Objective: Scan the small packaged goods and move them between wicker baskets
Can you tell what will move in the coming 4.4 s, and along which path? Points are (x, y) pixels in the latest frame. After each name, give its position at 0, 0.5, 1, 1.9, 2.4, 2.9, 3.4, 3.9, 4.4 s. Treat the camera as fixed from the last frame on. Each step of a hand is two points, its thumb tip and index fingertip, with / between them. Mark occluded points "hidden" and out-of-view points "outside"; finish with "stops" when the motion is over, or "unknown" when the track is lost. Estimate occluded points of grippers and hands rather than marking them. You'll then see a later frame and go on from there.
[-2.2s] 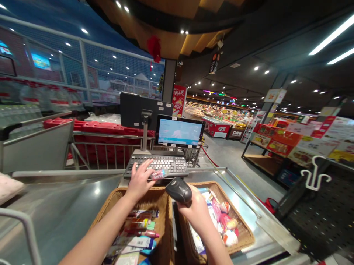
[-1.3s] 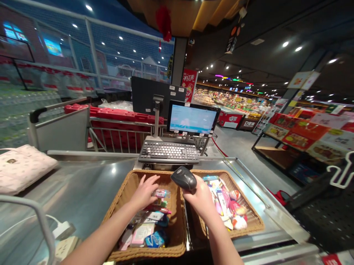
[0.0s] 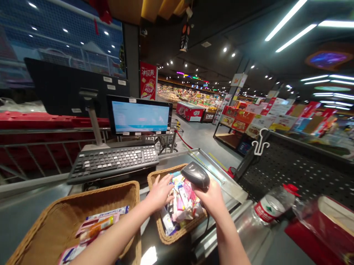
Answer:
black handheld barcode scanner: (196, 177) (204, 175) (204, 175) (201, 170) (182, 167) (163, 171) (155, 175) (153, 177) (151, 180)
long yellow-white wrapped lollipop: hidden hidden hidden (164, 188) (152, 167) (133, 167) (125, 168) (122, 170) (117, 173)
left hand: (173, 197)/(175, 189) (186, 203)/(186, 202) (192, 203)/(191, 205) (160, 182)/(161, 186) (132, 178)/(134, 180) (109, 181)/(112, 182) (100, 183)/(104, 184) (95, 186)/(100, 186) (89, 189)/(94, 190)
right hand: (195, 186)/(194, 182) (204, 183)/(202, 179) (204, 182)/(202, 179) (200, 178)/(199, 174) (183, 176)/(181, 170) (166, 181)/(162, 171) (160, 184)/(155, 175) (157, 187)/(152, 175) (155, 189)/(150, 181)

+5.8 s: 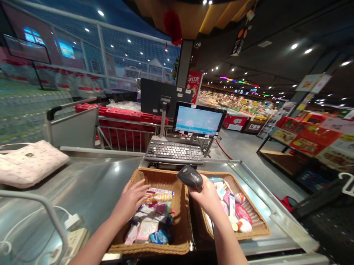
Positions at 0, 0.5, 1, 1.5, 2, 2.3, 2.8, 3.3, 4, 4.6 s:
black handheld barcode scanner: (190, 178) (183, 180) (204, 178) (250, 183) (256, 184) (256, 183) (253, 184) (250, 182) (246, 178) (234, 173)
long yellow-white wrapped lollipop: (161, 197) (151, 213) (150, 223) stops
thin brown snack stick: hidden hidden hidden (217, 202) (217, 202) (217, 203) (215, 204) (214, 195) (213, 178) (203, 165)
left hand: (147, 197)/(147, 201) (142, 213)/(147, 213) (151, 208)/(156, 197) (207, 196)/(210, 185) (212, 201)/(217, 197) (213, 200)/(215, 201) (210, 199)/(209, 197) (210, 197)/(208, 194) (205, 178)/(205, 178) (196, 166)/(195, 166)
right hand: (193, 188)/(190, 180) (185, 189)/(183, 182) (204, 188)/(204, 187) (248, 192)/(247, 190) (255, 193)/(253, 189) (256, 192)/(254, 189) (252, 192)/(251, 189) (250, 191)/(248, 188) (246, 186)/(244, 183) (235, 182)/(234, 178)

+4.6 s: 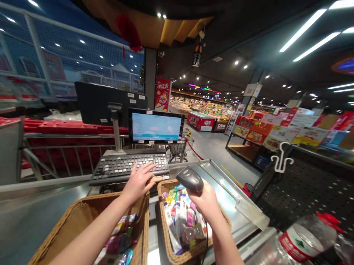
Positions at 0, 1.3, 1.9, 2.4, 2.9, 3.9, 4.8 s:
black handheld barcode scanner: (190, 180) (159, 190) (151, 196) (139, 203) (128, 211) (150, 206) (199, 190)
thin brown snack stick: (159, 178) (129, 174) (120, 183) (104, 208) (80, 234) hidden (80, 254)
left hand: (154, 181)/(153, 181) (123, 178)/(125, 176) (114, 187)/(116, 186) (99, 212)/(100, 211) (83, 235)/(83, 235) (96, 239)/(96, 236) (169, 210)/(169, 206)
right hand: (191, 190)/(190, 186) (162, 202)/(158, 195) (154, 208)/(150, 199) (141, 217)/(138, 211) (129, 226)/(127, 222) (150, 220)/(149, 218) (199, 201)/(198, 197)

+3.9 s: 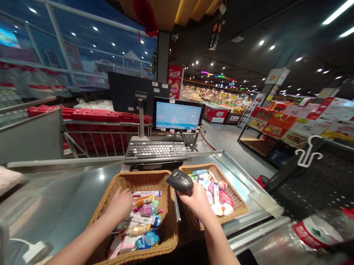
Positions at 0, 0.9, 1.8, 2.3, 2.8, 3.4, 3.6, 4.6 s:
black handheld barcode scanner: (180, 182) (222, 173) (226, 175) (227, 174) (214, 169) (199, 171) (196, 172) (185, 175)
long white candy packet with blue end: (195, 204) (195, 204) (200, 182) (202, 170) (188, 160) (172, 158) (169, 158) (150, 167)
left hand: (135, 202)/(134, 201) (190, 189)/(189, 186) (201, 194)/(203, 192) (198, 174)/(197, 178) (185, 163)/(183, 168) (169, 160)/(167, 166) (167, 160)/(165, 166) (147, 169)/(147, 175)
right hand: (182, 192)/(180, 190) (222, 182)/(220, 179) (226, 183)/(225, 181) (226, 182)/(225, 179) (216, 178)/(212, 169) (202, 181)/(197, 168) (200, 181)/(195, 168) (189, 185)/(183, 174)

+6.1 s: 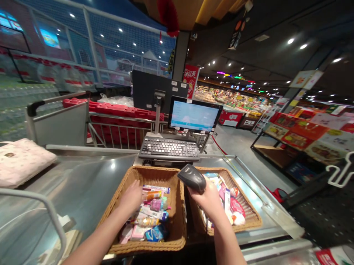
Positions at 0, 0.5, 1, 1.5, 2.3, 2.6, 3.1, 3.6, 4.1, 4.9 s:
black handheld barcode scanner: (192, 179) (234, 178) (243, 177) (244, 177) (241, 176) (238, 175) (228, 172) (212, 170) (205, 175) (194, 178)
small yellow lollipop: hidden hidden (202, 180) (208, 184) (205, 178) (209, 171) (201, 156) (191, 152) (183, 153) (166, 157)
left hand: (146, 193)/(146, 187) (192, 183)/(190, 176) (200, 186)/(199, 181) (209, 191)/(206, 181) (203, 180)/(203, 186) (202, 172)/(201, 176) (194, 159)/(193, 161) (183, 157)/(183, 159) (175, 157)/(176, 160) (158, 163)/(159, 165)
right hand: (193, 188)/(191, 181) (232, 186)/(231, 185) (242, 185)/(240, 182) (243, 184)/(241, 179) (240, 184)/(239, 181) (237, 183)/(237, 180) (229, 180)/(226, 170) (215, 179)/(212, 166) (209, 186)/(204, 174) (197, 189)/(192, 174)

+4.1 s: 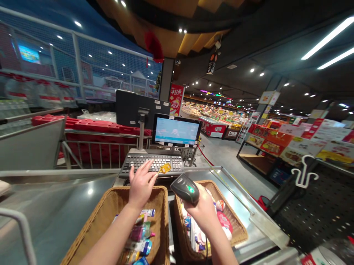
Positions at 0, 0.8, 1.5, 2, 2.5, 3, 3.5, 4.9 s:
black handheld barcode scanner: (185, 190) (174, 195) (158, 199) (152, 202) (161, 202) (205, 194) (221, 192) (221, 191)
small yellow lollipop: (165, 169) (148, 175) (132, 195) (127, 220) (122, 238) stops
left hand: (156, 174)/(157, 177) (138, 182)/(140, 184) (119, 203)/(121, 208) (116, 223)/(117, 227) (113, 241)/(119, 235) (168, 207)/(171, 199) (184, 199)/(186, 200) (191, 213)/(189, 205)
right hand: (189, 201)/(184, 190) (177, 206)/(172, 191) (160, 210)/(155, 199) (154, 215)/(152, 210) (162, 214)/(160, 205) (204, 203)/(203, 197) (221, 201)/(219, 197) (221, 199)/(221, 197)

